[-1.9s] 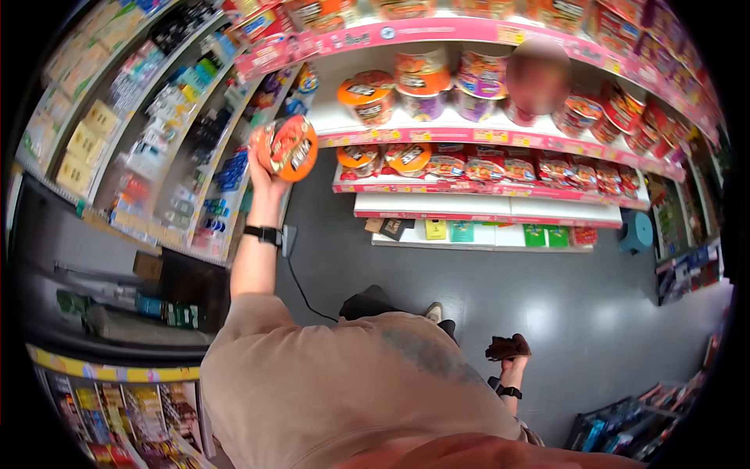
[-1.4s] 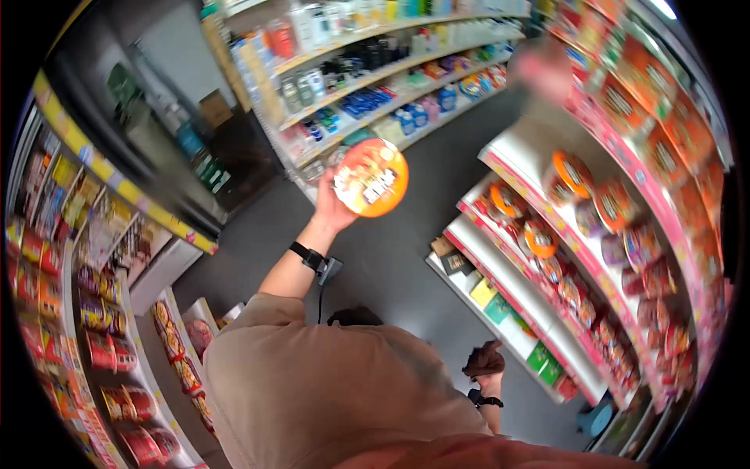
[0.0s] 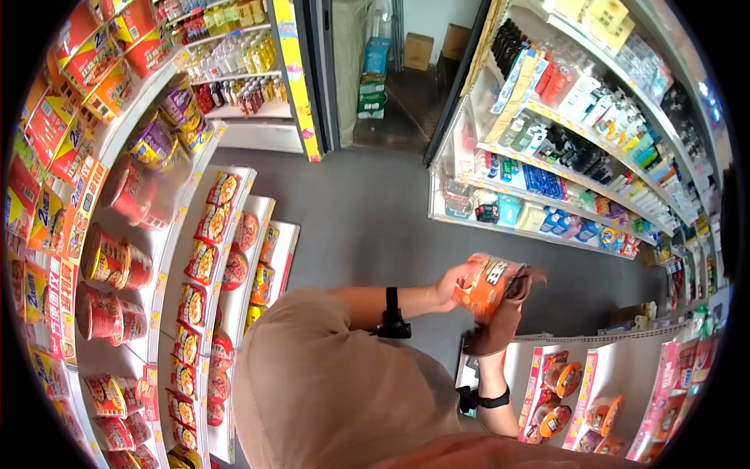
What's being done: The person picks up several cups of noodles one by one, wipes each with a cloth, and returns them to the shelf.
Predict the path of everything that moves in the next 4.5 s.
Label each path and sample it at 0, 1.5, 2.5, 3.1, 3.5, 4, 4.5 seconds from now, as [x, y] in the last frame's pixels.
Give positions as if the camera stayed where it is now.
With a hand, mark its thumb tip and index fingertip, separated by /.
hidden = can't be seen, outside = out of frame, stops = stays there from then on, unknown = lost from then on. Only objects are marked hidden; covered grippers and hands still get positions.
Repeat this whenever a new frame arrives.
orange noodle cup: [489, 287] [508, 320] [513, 313] [498, 295] [500, 301] [514, 313] [510, 307]
brown cloth: [502, 321] [556, 288] [546, 279] [501, 329] [525, 314] [549, 299] [545, 299]
left hand: [479, 269]/[492, 256] [490, 312]/[505, 267] [496, 311]/[508, 261] [484, 282]/[492, 258] [492, 289]/[503, 261] [501, 301]/[513, 268] [507, 284]/[513, 273]
right hand: [508, 292]/[517, 273] [551, 303]/[552, 274] [533, 296]/[545, 276] [531, 290]/[521, 273] [530, 294]/[528, 283] [531, 297]/[540, 287] [528, 303]/[539, 282]

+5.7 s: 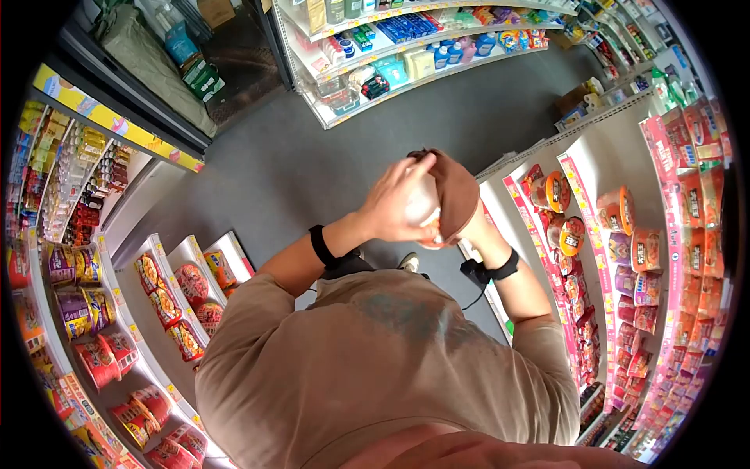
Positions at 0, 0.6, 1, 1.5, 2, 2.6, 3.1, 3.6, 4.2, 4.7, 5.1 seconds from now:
orange noodle cup: [428, 205] [433, 218] [434, 219] [435, 228] [437, 237] [446, 232] [445, 218] [443, 222] [471, 201] [504, 222] [490, 196]
brown cloth: [454, 193] [460, 195] [465, 201] [468, 203] [469, 207] [472, 202] [474, 200] [468, 196] [513, 185] [531, 190] [528, 213]
left hand: [431, 231]/[430, 157] [432, 239]/[431, 161] [427, 236]/[429, 155] [427, 251]/[436, 163] [430, 257]/[441, 171] [435, 244]/[438, 162] [436, 226]/[429, 152] [435, 216]/[426, 150] [444, 182]/[443, 147] [484, 254]/[493, 163] [490, 216]/[466, 146]
right hand: [422, 209]/[426, 161] [436, 204]/[432, 169] [440, 210]/[432, 170] [436, 237]/[431, 179] [434, 227]/[429, 185] [443, 221]/[431, 174] [448, 214]/[442, 180] [452, 232]/[439, 206] [514, 178]/[501, 164] [526, 185]/[513, 186] [534, 182]/[506, 170]

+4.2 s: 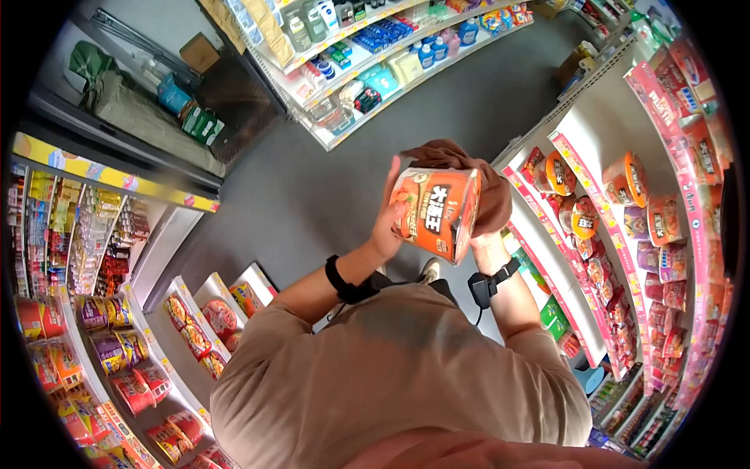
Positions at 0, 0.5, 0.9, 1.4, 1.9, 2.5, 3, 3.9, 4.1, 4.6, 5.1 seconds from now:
orange noodle cup: [436, 212] [469, 230] [453, 203] [446, 195] [444, 195] [440, 200] [455, 216] [564, 274] [564, 260] [591, 234] [592, 225]
brown cloth: [480, 185] [499, 188] [504, 213] [492, 216] [474, 226] [477, 222] [480, 244] [545, 344] [569, 370] [555, 387] [555, 376]
left hand: [398, 200]/[400, 161] [449, 268]/[446, 169] [456, 226]/[418, 156] [454, 217]/[416, 161] [453, 226]/[415, 170] [435, 216]/[412, 167] [450, 233]/[418, 182] [559, 292]/[552, 250] [562, 274]/[558, 237] [576, 254]/[583, 224] [589, 236]/[593, 204]
right hand: [480, 178]/[464, 166] [491, 184]/[476, 188] [504, 178]/[469, 172] [474, 189]/[478, 182] [469, 201]/[484, 182] [488, 193]/[460, 185] [498, 221]/[478, 203] [575, 336]/[571, 327] [584, 368]/[577, 371] [567, 387]/[564, 389] [564, 379]/[564, 371]

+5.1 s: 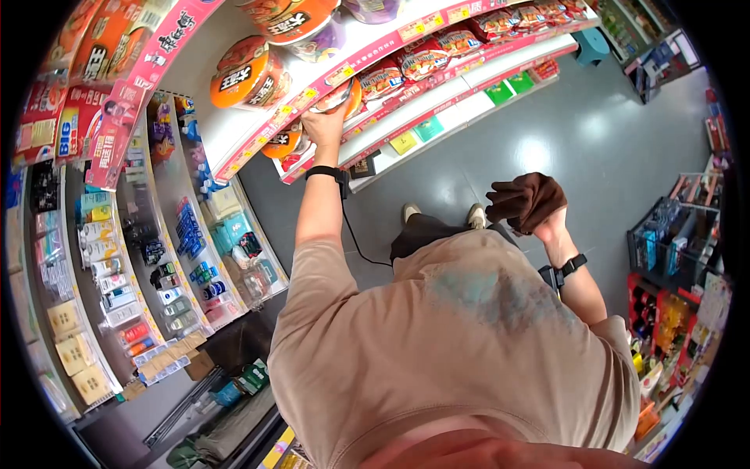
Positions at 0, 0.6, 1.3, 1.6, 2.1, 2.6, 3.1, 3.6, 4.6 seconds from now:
orange noodle cup: [333, 98] [329, 101] [302, 134] [271, 184] [226, 166] hidden hidden hidden hidden
orange noodle cup: [250, 77] [250, 77] [250, 77] [250, 77] [250, 77] [250, 77] [250, 77] [244, 76] [248, 144]
brown cloth: [526, 200] [532, 181] [481, 184] [444, 176] [428, 171] [434, 180] [461, 164] [502, 164] [617, 192]
left hand: [349, 100]/[304, 100] [345, 102]/[299, 101] [332, 141]/[288, 153] [305, 192]/[265, 209] [244, 165]/[223, 175] [258, 132]/[245, 129] [198, 184]/[197, 184] [251, 108]/[201, 95] [234, 181]/[229, 156]
right hand: [542, 181]/[527, 183] [544, 162]/[538, 167] [490, 155]/[474, 167] [458, 149]/[447, 161] [443, 148]/[434, 159] [448, 150]/[435, 155] [479, 139]/[462, 139] [521, 142]/[507, 142] [633, 174]/[609, 167]

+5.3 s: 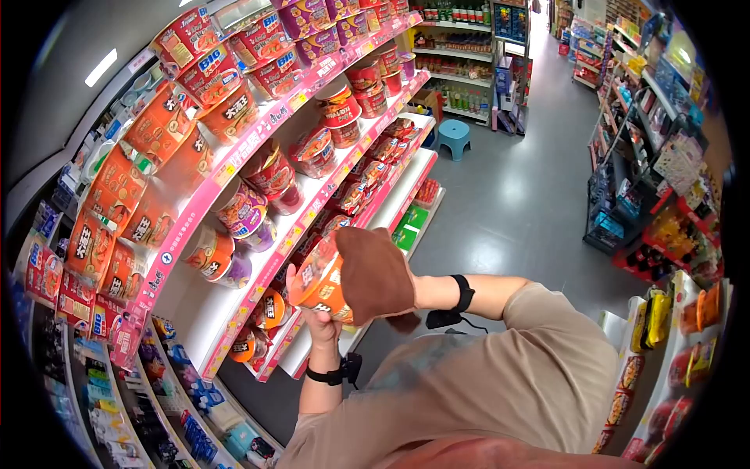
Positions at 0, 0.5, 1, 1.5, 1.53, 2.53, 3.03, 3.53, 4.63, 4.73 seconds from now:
orange noodle cup: [325, 281] [356, 282] [347, 293] [335, 279] [340, 277] [353, 277] [337, 279] [379, 281] [357, 264] [366, 269]
brown cloth: [375, 276] [401, 256] [385, 267] [395, 266] [393, 264] [393, 262] [383, 258] [402, 249] [401, 273] [410, 264]
left hand: [322, 319]/[293, 265] [361, 317]/[311, 278] [350, 328]/[298, 281] [362, 312]/[301, 276] [364, 314]/[302, 276] [367, 300]/[314, 272] [317, 287]/[312, 275] [362, 285]/[352, 267] [368, 269]/[333, 259] [376, 272]/[341, 260]
right hand: [361, 320]/[336, 264] [367, 251]/[365, 240] [360, 270]/[352, 252] [367, 282]/[356, 251] [365, 281]/[357, 247] [362, 260]/[362, 252] [367, 233]/[368, 248] [379, 249]/[369, 235] [378, 261]/[378, 239] [381, 268]/[375, 239]

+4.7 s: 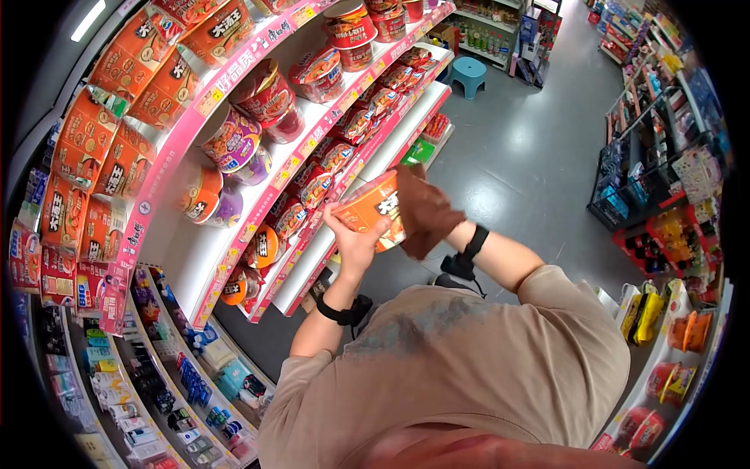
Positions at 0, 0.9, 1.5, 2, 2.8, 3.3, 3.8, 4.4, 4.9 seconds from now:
orange noodle cup: [371, 211] [390, 202] [345, 229] [330, 285] [342, 440] [315, 457] [318, 431] [300, 389] [324, 389]
brown cloth: [424, 211] [445, 208] [411, 259] [407, 295] [351, 391] [323, 445] [329, 422] [340, 369] [338, 341]
left hand: [386, 219]/[345, 201] [417, 217]/[354, 219] [367, 241]/[314, 264] [365, 286]/[310, 317] [380, 441]/[312, 444] [344, 460]/[283, 454] [347, 435]/[289, 418] [309, 417]/[285, 385] [313, 421]/[304, 387]
right hand: [391, 212]/[386, 178] [404, 211]/[403, 183] [377, 219]/[350, 232] [368, 264]/[334, 273] [332, 393]/[324, 388] [327, 459]/[306, 441] [331, 425]/[302, 427] [318, 357]/[298, 354] [319, 343]/[307, 349]

